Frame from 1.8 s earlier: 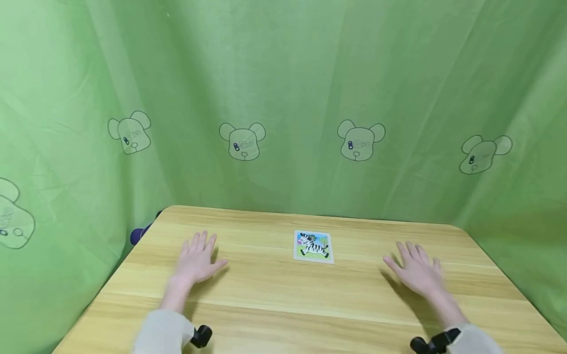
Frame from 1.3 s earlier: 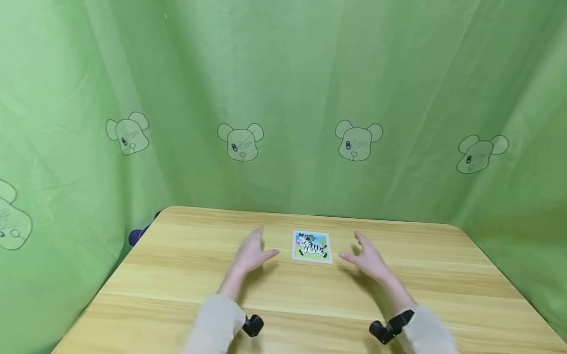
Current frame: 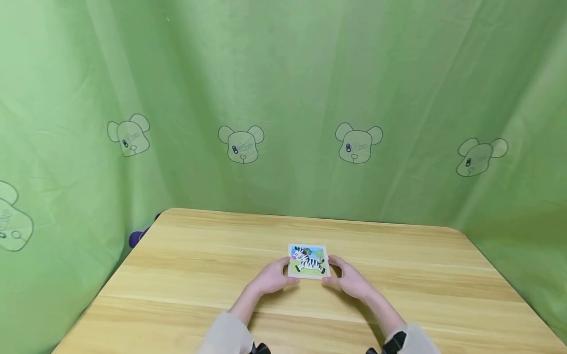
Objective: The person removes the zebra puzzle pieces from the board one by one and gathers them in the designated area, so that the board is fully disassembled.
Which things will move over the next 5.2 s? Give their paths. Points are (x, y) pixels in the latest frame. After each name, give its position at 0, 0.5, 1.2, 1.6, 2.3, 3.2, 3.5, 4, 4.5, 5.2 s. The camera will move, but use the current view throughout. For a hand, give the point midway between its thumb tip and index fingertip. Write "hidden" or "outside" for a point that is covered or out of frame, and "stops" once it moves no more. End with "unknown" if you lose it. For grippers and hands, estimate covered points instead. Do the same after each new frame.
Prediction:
square zebra puzzle board: (308, 262) (306, 277) (306, 290) stops
blue zebra-ear corner puzzle piece: (298, 251) (295, 264) (293, 277) (293, 279) (291, 278) (293, 273) (297, 271) (337, 268) (338, 269) hidden
zebra mane and tree puzzle piece: (307, 252) (305, 265) (304, 278) stops
blue and green corner puzzle piece: (319, 254) (317, 267) (316, 280) stops
pink zebra-nose puzzle piece: (297, 259) (294, 274) (292, 287) stops
striped zebra-body puzzle piece: (307, 262) (305, 277) (305, 290) stops
zebra rump and tail puzzle piece: (319, 264) (317, 279) (317, 293) stops
left hand: (309, 267) (304, 282) (302, 300) (303, 300) (308, 316) stops
right hand: (339, 265) (337, 282) (337, 298) (334, 283) (304, 275) (304, 272) (310, 267) (348, 262) (350, 264) (331, 265)

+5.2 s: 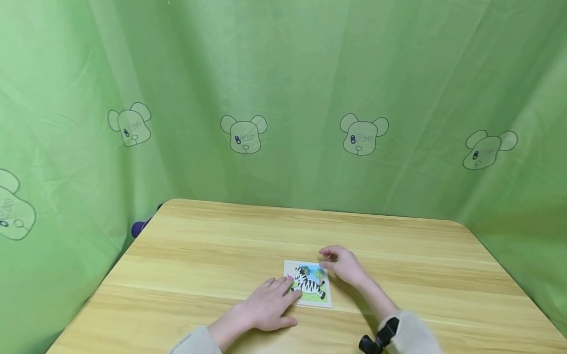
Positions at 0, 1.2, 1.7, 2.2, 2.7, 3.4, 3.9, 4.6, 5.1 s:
zebra mane and tree puzzle piece: (306, 270) (306, 270) (306, 269) (305, 268) (305, 267) (337, 259) (359, 263) (356, 264) (355, 264)
right hand: (333, 257) (318, 269) (318, 268) (318, 265) (318, 262) (352, 255) (374, 258) stops

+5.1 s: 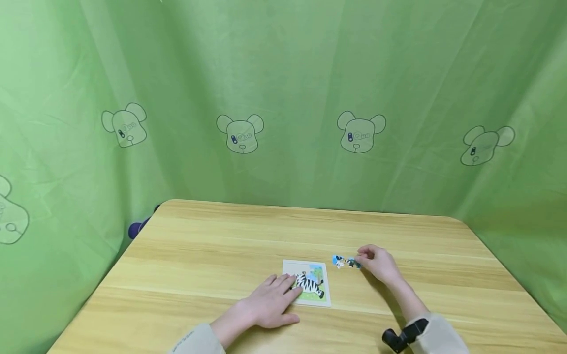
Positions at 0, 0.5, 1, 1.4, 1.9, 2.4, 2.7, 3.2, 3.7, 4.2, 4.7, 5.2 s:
blue and green corner puzzle piece: (316, 270) (316, 270) (316, 270) (316, 269) (316, 270) (317, 267) (316, 266) (342, 262) (375, 262) stops
right hand: (369, 254) (346, 255) (331, 267) (332, 269) (331, 270) (332, 269) (333, 264) (359, 257) (389, 257) stops

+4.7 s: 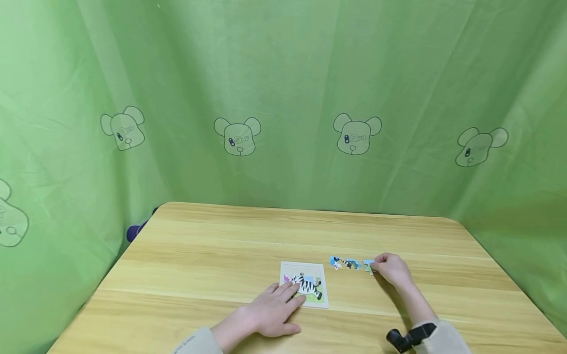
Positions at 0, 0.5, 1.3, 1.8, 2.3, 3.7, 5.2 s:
pink zebra-nose puzzle piece: (289, 279) (289, 279) (289, 279) (290, 280) (291, 279) (321, 268) (337, 274)
right hand: (386, 262) (385, 260) (322, 265) (306, 279) (307, 279) (338, 266) (350, 268)

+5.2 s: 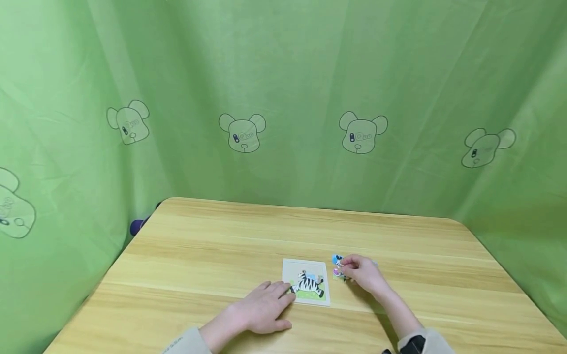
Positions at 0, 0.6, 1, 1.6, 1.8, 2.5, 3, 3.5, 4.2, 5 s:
striped zebra-body puzzle piece: (305, 281) (305, 281) (304, 279) (304, 279) (304, 279) (305, 275) (315, 274) (352, 274) (357, 277) (357, 278)
right hand: (352, 266) (323, 269) (318, 274) (316, 276) (316, 276) (317, 271) (329, 266) (364, 266) (370, 272) (349, 263)

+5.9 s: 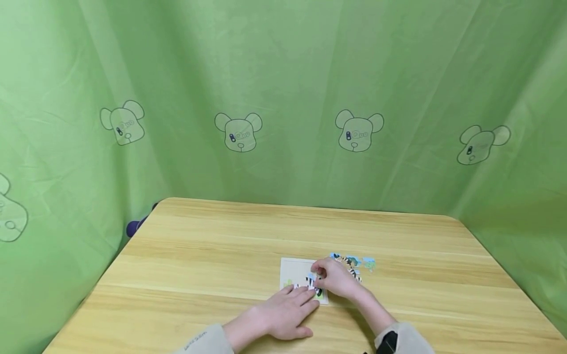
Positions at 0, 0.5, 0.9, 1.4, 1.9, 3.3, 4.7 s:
zebra rump and tail puzzle piece: (313, 280) (313, 279) (313, 277) (338, 271) (365, 274) (367, 278) (367, 278)
right hand: (327, 276) (326, 274) (326, 270) (352, 266) (381, 269) (363, 262) (303, 286)

